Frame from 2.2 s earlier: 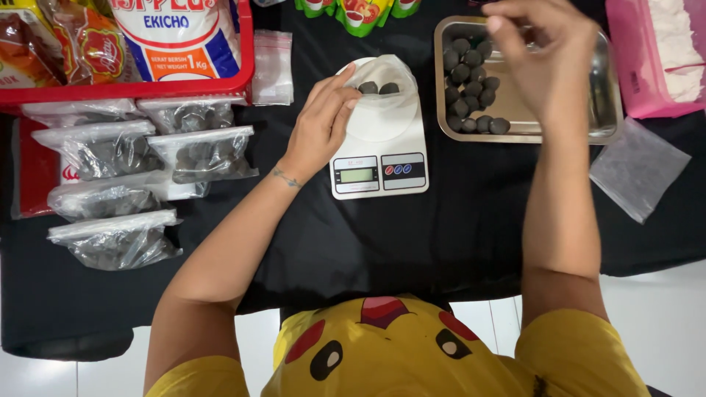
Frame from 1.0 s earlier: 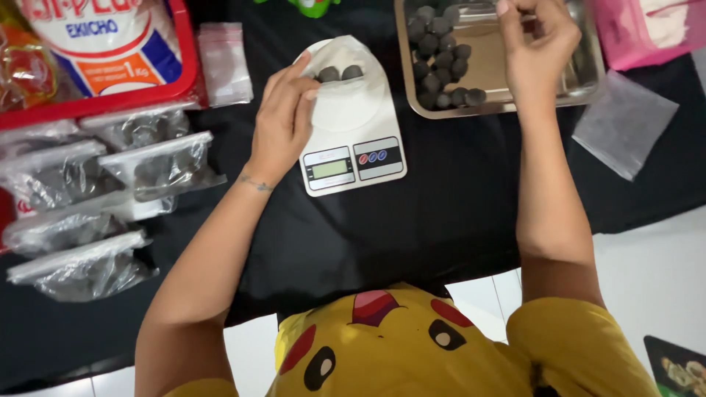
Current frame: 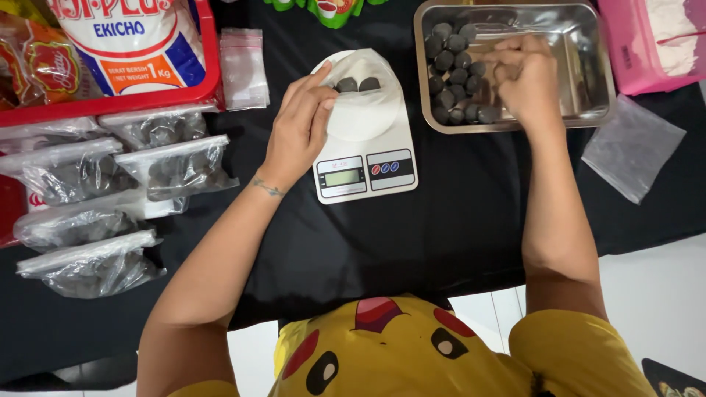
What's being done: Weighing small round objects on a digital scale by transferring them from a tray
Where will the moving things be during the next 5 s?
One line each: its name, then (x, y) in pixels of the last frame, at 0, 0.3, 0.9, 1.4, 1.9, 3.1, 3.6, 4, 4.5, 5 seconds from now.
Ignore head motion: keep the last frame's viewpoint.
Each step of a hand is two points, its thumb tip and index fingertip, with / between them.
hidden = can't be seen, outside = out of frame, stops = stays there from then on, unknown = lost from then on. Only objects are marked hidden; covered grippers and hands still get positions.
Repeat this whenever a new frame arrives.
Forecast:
small dark gray ball: (478, 68) (478, 68) (478, 68) (491, 51) (509, 25) (500, 39) (497, 36) (501, 30) (509, 36) (508, 31)
right hand: (509, 69)/(482, 56) (491, 71)/(478, 60) (481, 82)/(480, 56) (493, 67)/(491, 43) (498, 36)/(521, 7) (481, 52)/(514, 14) (479, 51)/(507, 23) (484, 47)/(515, 24) (484, 49)/(531, 32) (486, 43)/(529, 26)

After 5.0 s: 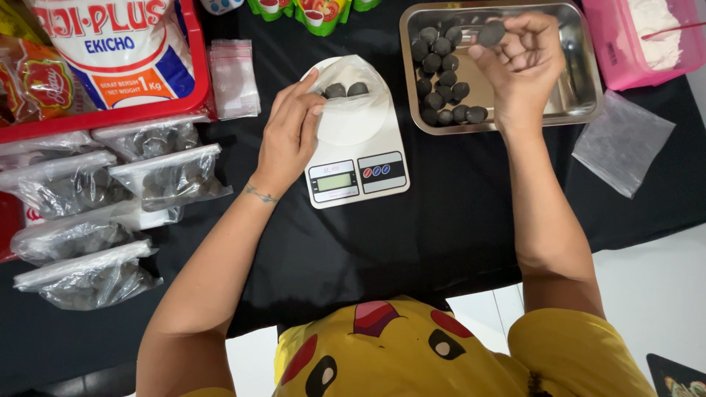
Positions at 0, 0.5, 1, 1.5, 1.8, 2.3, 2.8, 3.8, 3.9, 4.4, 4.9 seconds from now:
small dark gray ball: (491, 33) (498, 23) (494, 33) (495, 34) (494, 35) (500, 35) (500, 31) (504, 19) (504, 18) (502, 26) (500, 34)
right hand: (471, 46)/(511, 28) (479, 39)/(511, 13) (475, 43)/(509, 27) (476, 41)/(510, 26) (479, 39)/(505, 29) (492, 40)/(514, 32) (482, 38)/(516, 23) (500, 33)/(522, 20) (503, 31)/(521, 18) (486, 37)/outside (476, 44)/(514, 25)

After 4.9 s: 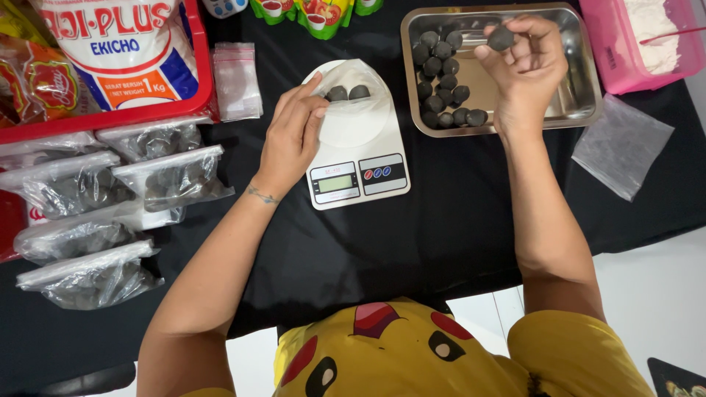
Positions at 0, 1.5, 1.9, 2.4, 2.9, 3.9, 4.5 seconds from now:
small dark gray ball: (500, 39) (495, 35) (484, 32) (441, 29) (390, 51) (354, 82) (349, 83)
right hand: (476, 48)/(513, 30) (478, 47)/(509, 26) (473, 46)/(497, 23) (436, 44)/(454, 20) (389, 63)/(391, 38) (354, 93)/(354, 70) (367, 67)/(367, 71)

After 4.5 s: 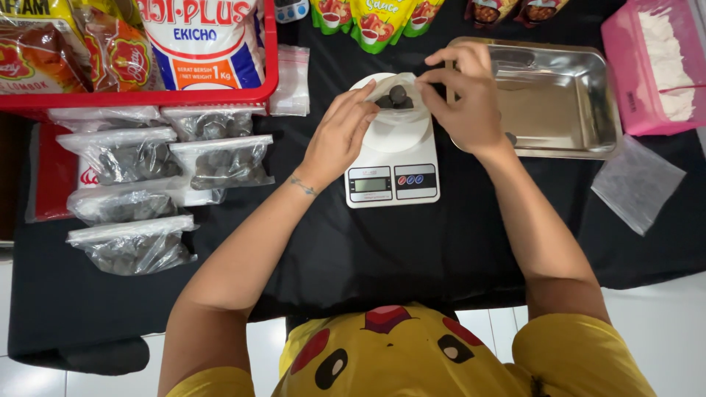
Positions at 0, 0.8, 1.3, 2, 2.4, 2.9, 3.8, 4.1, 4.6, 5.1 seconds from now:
small dark gray ball: hidden hidden hidden hidden hidden (524, 122) (549, 70) (550, 69) (550, 65) (554, 70)
right hand: (419, 80)/(419, 83) (514, 67)/(516, 71) (530, 67)/(529, 73) (505, 137)/(516, 130) (495, 145)/(508, 141) (497, 132)/(506, 130) (537, 76)/(564, 62) (536, 79)/(568, 64) (536, 76)/(559, 47) (531, 79)/(572, 60)

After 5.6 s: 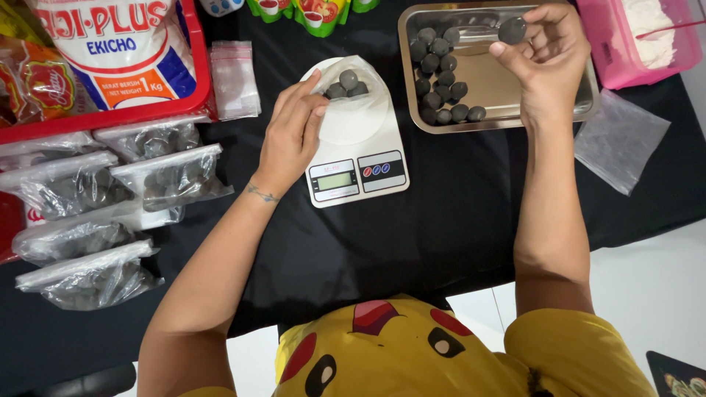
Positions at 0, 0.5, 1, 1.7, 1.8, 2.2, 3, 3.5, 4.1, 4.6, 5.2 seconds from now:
small dark gray ball: (512, 31) (516, 24) (510, 27) (511, 32) (512, 32) (511, 33) (507, 31) (505, 32) (503, 31) (498, 31) (477, 34)
right hand: (489, 44)/(529, 20) (498, 36)/(530, 2) (504, 32)/(521, 23) (489, 45)/(534, 21) (490, 44)/(535, 22) (488, 44)/(533, 23) (486, 46)/(527, 24) (486, 44)/(523, 25) (485, 43)/(518, 22) (481, 42)/(505, 16) (464, 52)/(485, 20)

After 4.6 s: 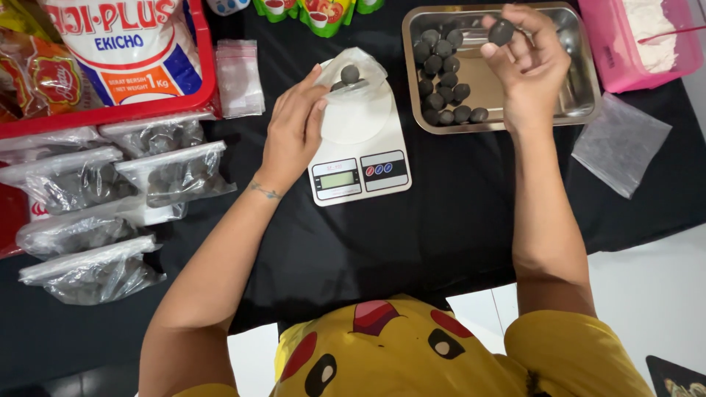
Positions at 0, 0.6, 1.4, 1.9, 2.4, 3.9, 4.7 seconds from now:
small dark gray ball: (501, 33) (480, 36) (465, 41) (448, 35) (399, 37) hidden hidden
right hand: (483, 44)/(508, 19) (467, 54)/(488, 22) (467, 50)/(472, 26) (444, 46)/(455, 17) (404, 46)/(407, 19) (345, 102)/(327, 93) (351, 97)/(339, 100)

